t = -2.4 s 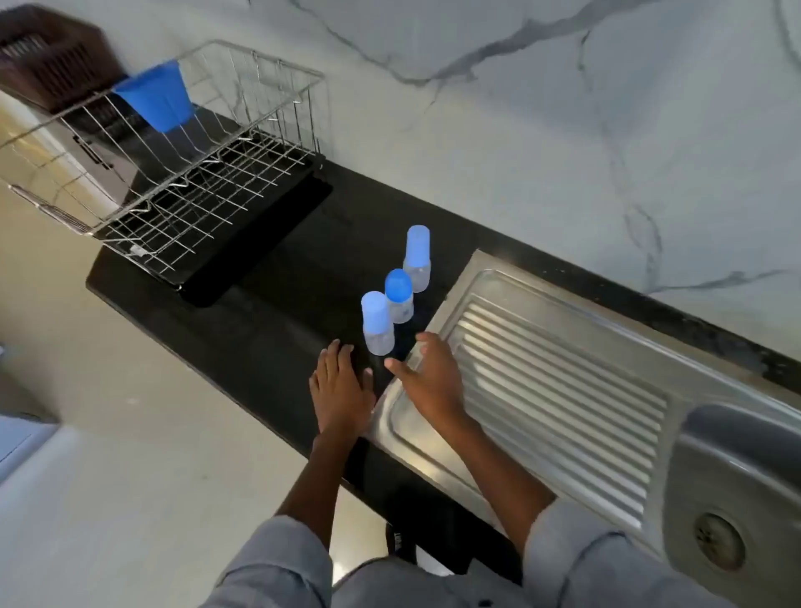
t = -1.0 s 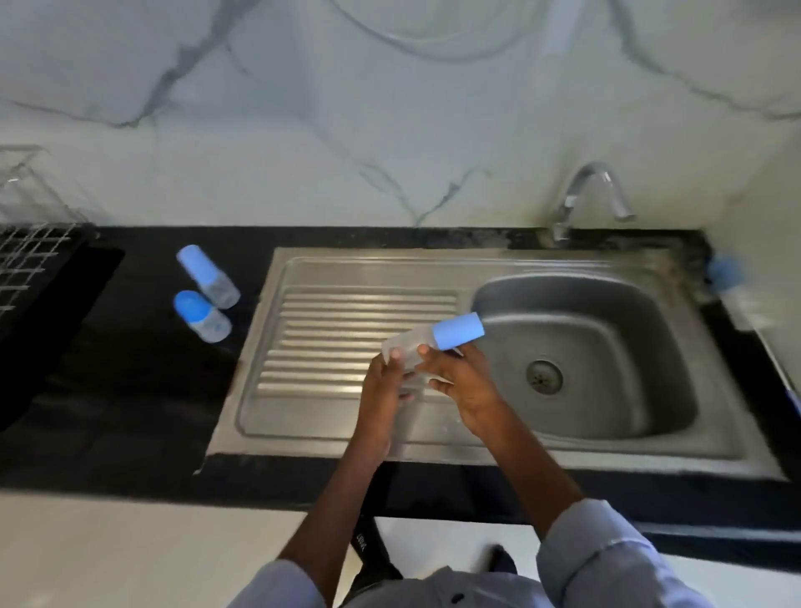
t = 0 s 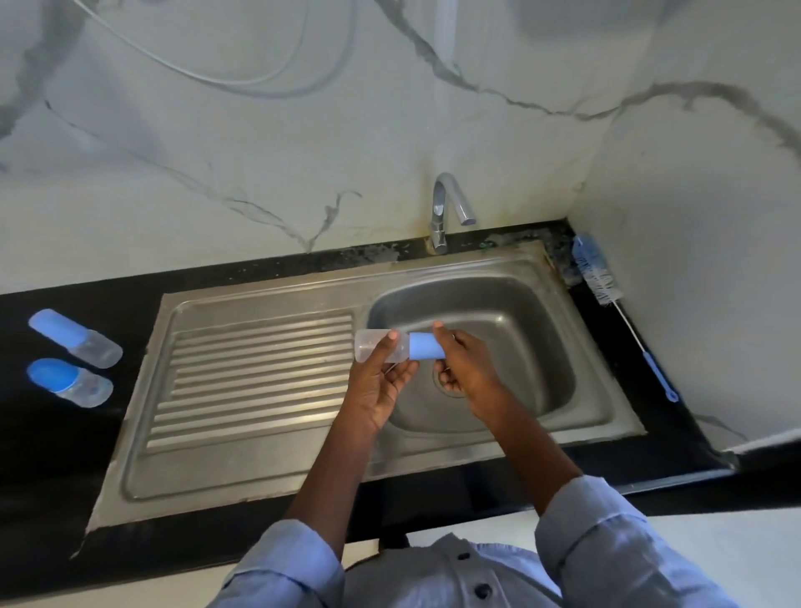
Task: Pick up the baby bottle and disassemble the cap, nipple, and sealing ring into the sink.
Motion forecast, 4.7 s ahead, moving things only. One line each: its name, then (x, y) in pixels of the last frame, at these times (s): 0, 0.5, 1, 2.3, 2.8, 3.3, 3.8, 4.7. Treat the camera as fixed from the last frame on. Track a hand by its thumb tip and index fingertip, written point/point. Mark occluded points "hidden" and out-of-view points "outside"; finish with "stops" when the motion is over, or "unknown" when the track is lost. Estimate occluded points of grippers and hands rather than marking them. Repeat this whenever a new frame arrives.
clear baby bottle body: (379, 346) (391, 338) (420, 323) (425, 345) (429, 335) (422, 338) (405, 337) (398, 341)
light blue bottle cap: (432, 346) (447, 342) (481, 329) (502, 385) stops
blue sealing ring: (414, 346) (425, 340) (453, 325) (452, 339) (459, 333) (456, 332) (439, 333) (445, 341)
left hand: (398, 338)/(396, 335) (409, 328)/(410, 330) (434, 308)/(439, 319) (430, 336)/(431, 344) (434, 321)/(431, 328) (425, 321)/(423, 328) (411, 319)/(408, 324) (393, 326)/(402, 339)
right hand: (436, 324)/(431, 342) (446, 337)/(446, 335) (477, 317)/(470, 325) (482, 317)/(474, 344) (453, 325)/(458, 332) (452, 316)/(451, 334) (439, 336)/(437, 324) (447, 340)/(446, 331)

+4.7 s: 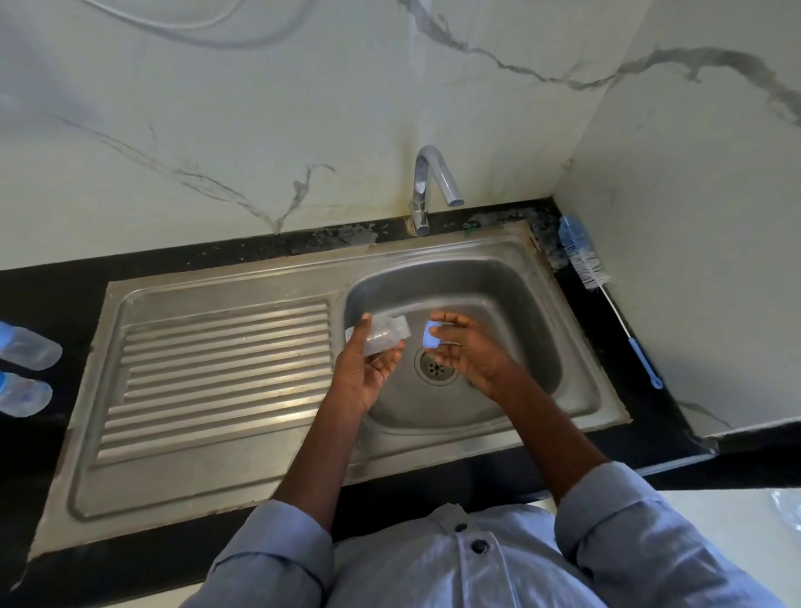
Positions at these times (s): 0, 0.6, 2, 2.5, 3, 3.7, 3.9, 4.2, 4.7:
clear baby bottle body: (379, 335) (400, 382) hidden hidden (418, 372) stops
blue sealing ring: (431, 335) (448, 372) (451, 306) (443, 302) (439, 294) (443, 291) (441, 291) (438, 290) (442, 282)
clear bottle nipple: hidden hidden (445, 306) (438, 304) (435, 297) (439, 293) (438, 291) (435, 290) (434, 284)
left hand: (374, 318)/(383, 330) (408, 372)/(391, 375) (441, 308)/(448, 306) (441, 307)/(443, 304) (440, 297)/(434, 285) (440, 292)/(435, 285) (442, 295)/(436, 286) (438, 290)/(433, 276) (429, 284)/(429, 276)
right hand: (433, 333)/(431, 322) (449, 364)/(447, 366) (453, 304)/(447, 297) (446, 304)/(443, 292) (437, 297)/(436, 286) (441, 291)/(438, 279) (445, 291)/(440, 283) (445, 286)/(439, 278) (454, 282)/(447, 270)

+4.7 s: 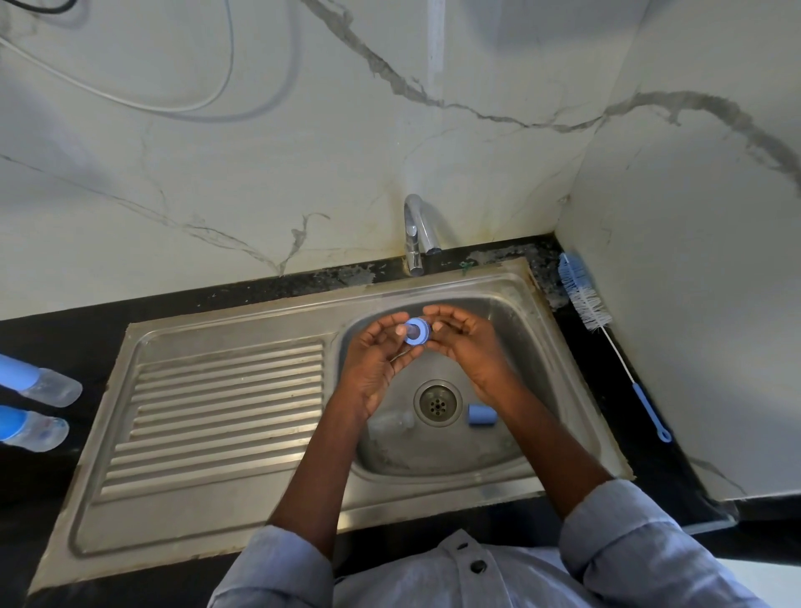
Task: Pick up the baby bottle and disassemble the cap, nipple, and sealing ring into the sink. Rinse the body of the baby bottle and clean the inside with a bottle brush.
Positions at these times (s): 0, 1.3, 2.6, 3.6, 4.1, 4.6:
clear baby bottle body: (392, 421) hidden hidden (432, 302) (432, 290) (435, 305)
blue sealing ring: (417, 331) (402, 347) (411, 440) stops
left hand: (407, 331)/(410, 322) (397, 335)/(409, 342) (387, 433)/(383, 404) (401, 297)/(403, 293) (405, 262)/(409, 270) (394, 286)/(406, 300)
right hand: (431, 329)/(427, 316) (413, 345)/(416, 334) (453, 400)/(450, 405) (422, 316)/(434, 290) (422, 306)/(434, 281) (427, 320)/(437, 291)

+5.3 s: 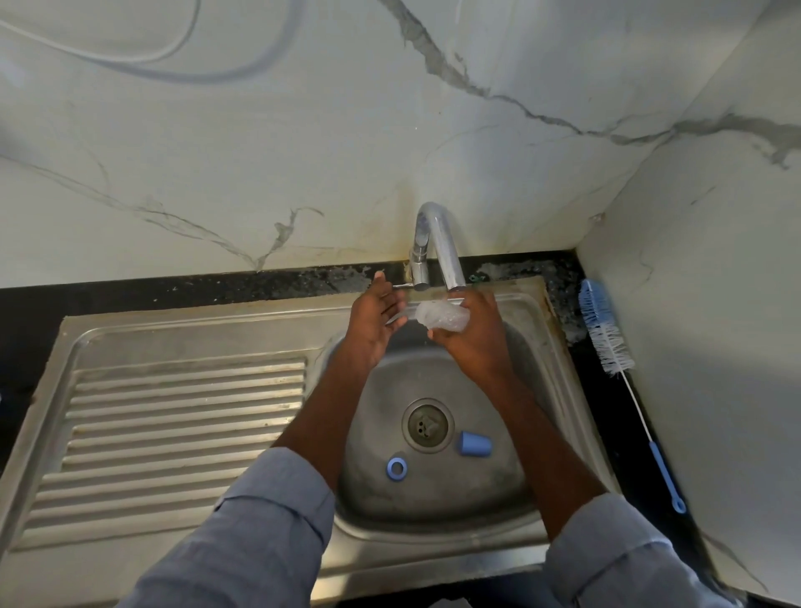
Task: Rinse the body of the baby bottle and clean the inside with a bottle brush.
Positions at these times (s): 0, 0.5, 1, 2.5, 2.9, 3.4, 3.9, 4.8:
clear baby bottle body: (441, 316) (435, 306) (442, 298) (483, 366) (507, 382) (539, 396) (543, 389) (304, 371)
blue and white bottle brush: (623, 377) (623, 377) (623, 377) (623, 377) (623, 377) (623, 377) (613, 383) (470, 389)
left hand: (388, 280)/(396, 286) (381, 277)/(396, 288) (387, 277)/(399, 286) (390, 355)/(399, 350) (437, 363)/(442, 357) (539, 382)/(531, 373) (533, 373)/(524, 372) (263, 367)/(298, 368)
right hand: (426, 332)/(451, 297) (421, 323)/(440, 294) (433, 313)/(449, 280) (461, 381)/(502, 350) (483, 397)/(524, 363) (578, 410)/(578, 382) (647, 457)/(648, 443) (519, 436)/(519, 426)

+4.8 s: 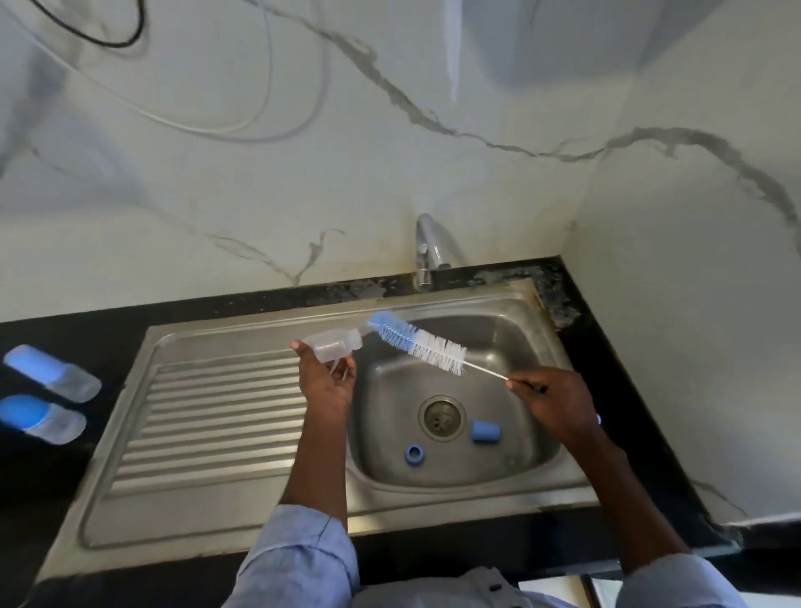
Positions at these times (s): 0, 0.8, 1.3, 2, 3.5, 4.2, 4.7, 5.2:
clear baby bottle body: (332, 345) (345, 334) (342, 341) (338, 329) (346, 337) (320, 339) (312, 352) (349, 342)
blue and white bottle brush: (471, 365) (427, 357) (424, 357) (423, 354) (427, 360) (431, 367) (456, 358) (405, 354)
left hand: (301, 335)/(327, 346) (325, 318)/(337, 329) (331, 316)/(332, 329) (328, 315)/(333, 317) (337, 338)/(339, 336) (315, 326)/(319, 331) (296, 337)/(305, 340) (336, 328)/(360, 327)
right hand: (508, 389)/(507, 379) (459, 368)/(457, 362) (457, 362)/(452, 342) (464, 363)/(461, 367) (463, 367)/(458, 366) (464, 378)/(460, 373) (491, 371)/(488, 370) (445, 365)/(438, 357)

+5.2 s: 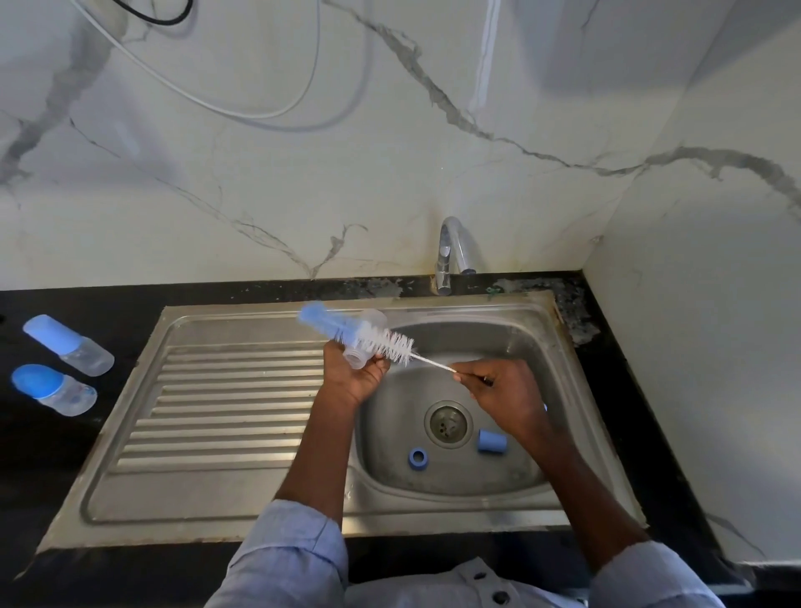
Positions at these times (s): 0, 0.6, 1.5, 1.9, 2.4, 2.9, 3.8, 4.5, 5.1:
clear baby bottle body: (364, 341) (368, 339) (370, 340) (367, 335) (370, 347) (373, 348) (367, 348) (372, 321) (377, 322)
blue and white bottle brush: (418, 357) (436, 351) (438, 349) (444, 351) (439, 363) (443, 360) (435, 359) (440, 346) (440, 345)
left hand: (352, 325)/(375, 326) (365, 320)/(381, 318) (368, 314)/(388, 319) (360, 310)/(383, 322) (371, 316)/(389, 319) (371, 326)/(390, 326) (368, 316)/(389, 323) (379, 321)/(368, 317) (382, 323)/(372, 319)
right hand: (460, 372)/(454, 364) (470, 376)/(461, 367) (470, 376)/(462, 368) (479, 376)/(471, 368) (476, 386)/(469, 376) (476, 385)/(472, 373) (468, 381)/(463, 368) (483, 383)/(458, 362) (479, 388)/(454, 372)

